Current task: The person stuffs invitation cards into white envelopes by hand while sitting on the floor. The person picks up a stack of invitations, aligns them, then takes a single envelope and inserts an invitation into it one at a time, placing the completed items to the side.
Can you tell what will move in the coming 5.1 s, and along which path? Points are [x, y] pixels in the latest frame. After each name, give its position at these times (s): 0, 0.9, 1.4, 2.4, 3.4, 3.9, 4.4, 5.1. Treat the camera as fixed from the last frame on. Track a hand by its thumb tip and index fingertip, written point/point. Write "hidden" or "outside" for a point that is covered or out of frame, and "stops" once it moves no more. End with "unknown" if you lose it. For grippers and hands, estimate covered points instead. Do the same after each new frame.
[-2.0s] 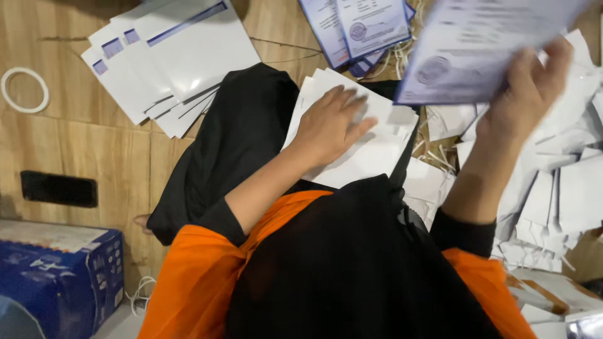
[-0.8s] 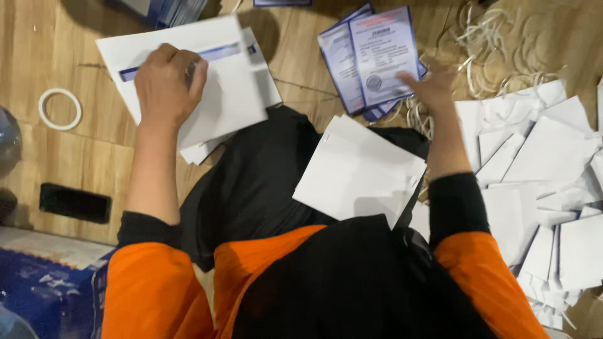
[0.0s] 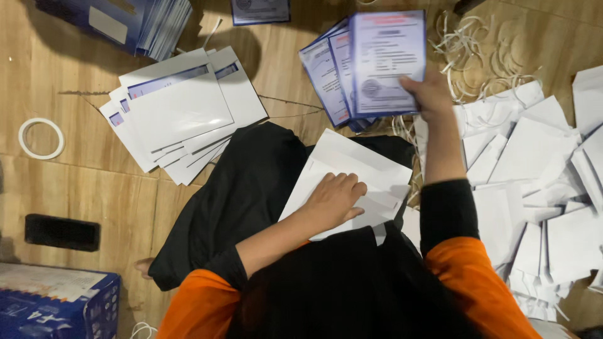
purple invitation card: [388, 62] [465, 168] [456, 147] [361, 186] hidden hidden hidden hidden
white envelope: [351, 184] [359, 199] [357, 195] [339, 191] [183, 107] stops
purple invitation card: hidden [354, 83] [353, 87] [353, 87] [394, 134] [408, 161] [393, 194] [360, 195]
white envelope: hidden hidden hidden hidden [379, 207] [377, 209] [365, 221] [361, 216]
left hand: [363, 217]/[362, 195] [323, 94]/[322, 88] [363, 205]/[356, 185] [344, 197]/[335, 197] [369, 218]/[365, 211] [363, 203]/[387, 197] [364, 222]/[381, 220] [375, 227]/[376, 225]
right hand: [400, 86]/[405, 74] [497, 197]/[498, 200] [477, 173]/[497, 161] [394, 159]/[391, 157] [430, 147]/[426, 121] [448, 174]/[447, 148] [421, 204]/[420, 177] [390, 221]/[378, 215]

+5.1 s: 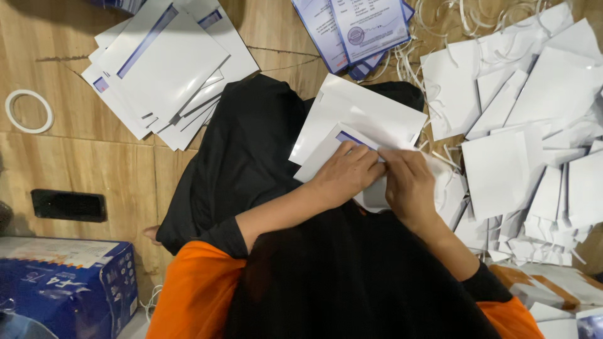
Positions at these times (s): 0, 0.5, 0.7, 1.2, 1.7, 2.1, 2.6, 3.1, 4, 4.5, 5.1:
purple invitation card: [358, 141] [203, 39] hidden hidden hidden hidden hidden hidden hidden hidden hidden
white envelope: [363, 169] [185, 66] [147, 75] [147, 75] [147, 75] [147, 75] hidden hidden hidden hidden hidden
purple invitation card: [369, 21] [365, 5] [362, 2] [368, 3] [416, 126] [364, 158] [165, 1] hidden hidden hidden hidden
white envelope: [363, 115] [363, 115] [363, 115] [353, 123] [368, 176] [367, 195] [124, 84] [138, 78] hidden hidden hidden
stack of blue and white envelopes: [171, 77] [171, 77] [171, 77] [171, 77] [171, 77] [171, 77] [171, 77] [166, 88] [218, 49] [234, 34] outside
left hand: [377, 176]/[377, 173] [200, 65]/[203, 49] [268, 93]/[231, 53] [369, 176]/[369, 125] [375, 186]/[380, 170] [383, 196]/[386, 189] [162, 39]/[170, 32] [141, 96]/[113, 112] [196, 100]/[151, 34] [220, 52]/[194, 30] [231, 43]/[234, 38]
right hand: [392, 167]/[379, 161] [387, 11]/outside [353, 20]/outside [381, 2]/outside [434, 135]/[440, 106] [395, 185]/[389, 171] [431, 109]/[433, 101] [189, 52]/[232, 45] [273, 67]/outside [266, 45]/[281, 28] [233, 94]/[228, 66]

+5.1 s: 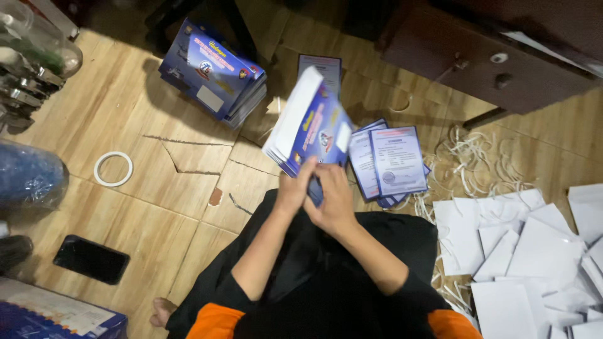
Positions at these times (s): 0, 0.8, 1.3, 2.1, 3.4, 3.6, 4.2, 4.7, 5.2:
stack of blue and white envelopes: [309, 130] [383, 269] [374, 269] [370, 266] [372, 274] [374, 277] [379, 278] [371, 270] [371, 271]
left hand: [319, 166]/[317, 162] [380, 300]/[364, 251] [383, 293]/[371, 251] [391, 265]/[392, 231] [391, 274]/[389, 255] [389, 272]/[390, 251] [403, 250]/[393, 238] [367, 249]/[357, 226] [369, 235]/[366, 222]
right hand: [307, 198]/[312, 179] [427, 314]/[441, 293] [423, 306]/[468, 284] [399, 297]/[416, 268] [411, 306]/[421, 287] [411, 313]/[425, 285] [409, 301]/[422, 286] [400, 300]/[405, 280] [401, 307]/[409, 269]

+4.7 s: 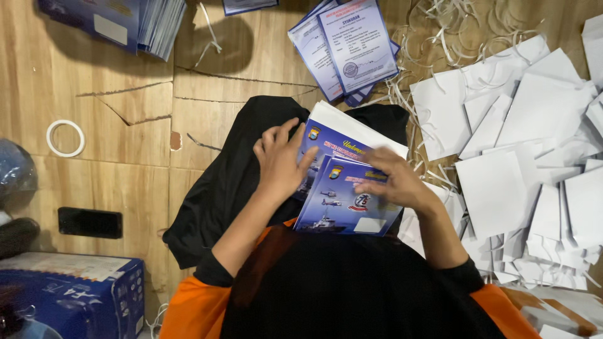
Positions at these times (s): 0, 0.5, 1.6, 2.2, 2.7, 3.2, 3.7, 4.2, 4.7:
left hand: [316, 155]/[305, 134] [310, 141]/[309, 128] [319, 142]/[314, 126] [311, 138]/[306, 129] [313, 147]/[314, 148] [316, 151]/[313, 140] [316, 141]/[316, 133] [314, 137]/[317, 133] [322, 145]/[320, 147]
right hand: [356, 197]/[361, 177] [357, 204]/[363, 165] [358, 201]/[361, 165] [356, 200]/[365, 176] [353, 196]/[362, 169] [350, 192]/[363, 167] [352, 192]/[364, 166] [355, 197]/[371, 158] [355, 196]/[369, 158]

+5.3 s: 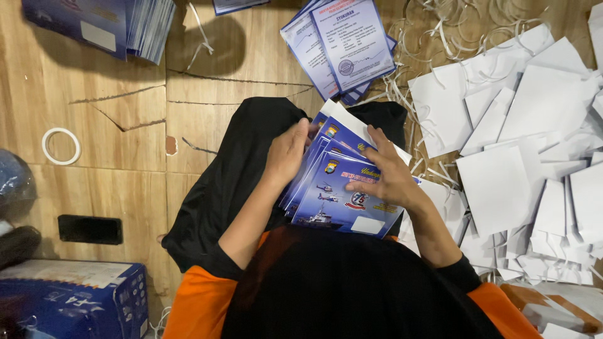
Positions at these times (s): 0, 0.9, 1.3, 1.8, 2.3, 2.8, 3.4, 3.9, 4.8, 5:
stack of blue and white envelopes: [346, 174] [344, 187] [360, 83] [346, 20] [360, 22] [362, 47] [359, 51] [340, 74] outside outside
left hand: [310, 127]/[317, 136] [310, 160]/[315, 148] [278, 91]/[254, 24] [303, 50]/[248, 5] [349, 40]/outside [368, 75]/outside [352, 55]/[363, 36] [330, 82]/[333, 76] [90, 43]/[102, 50] [82, 40]/[87, 38]
right hand: [350, 195]/[365, 166] [354, 202]/[369, 155] [374, 111]/[400, 79] [364, 42]/[389, 24] [344, 49]/[359, 38] [357, 52]/[369, 42] [382, 71]/[395, 49] [371, 102]/[380, 65] outside outside

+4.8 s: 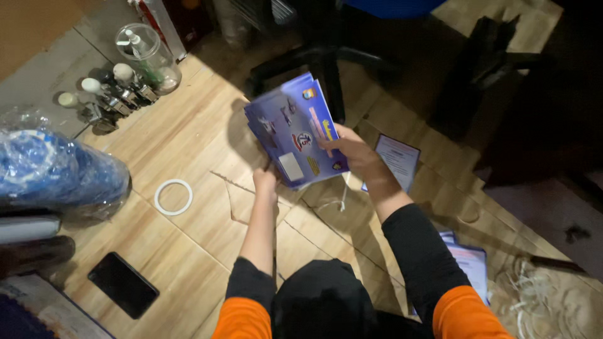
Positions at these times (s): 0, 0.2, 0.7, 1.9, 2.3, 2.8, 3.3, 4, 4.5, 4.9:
left hand: [275, 162]/[272, 163] [275, 160]/[275, 156] [314, 156]/[274, 134] outside/[448, 330] outside outside outside outside outside outside
right hand: [309, 149]/[315, 142] [316, 142]/[321, 135] [315, 137]/[327, 127] outside outside outside outside outside outside outside

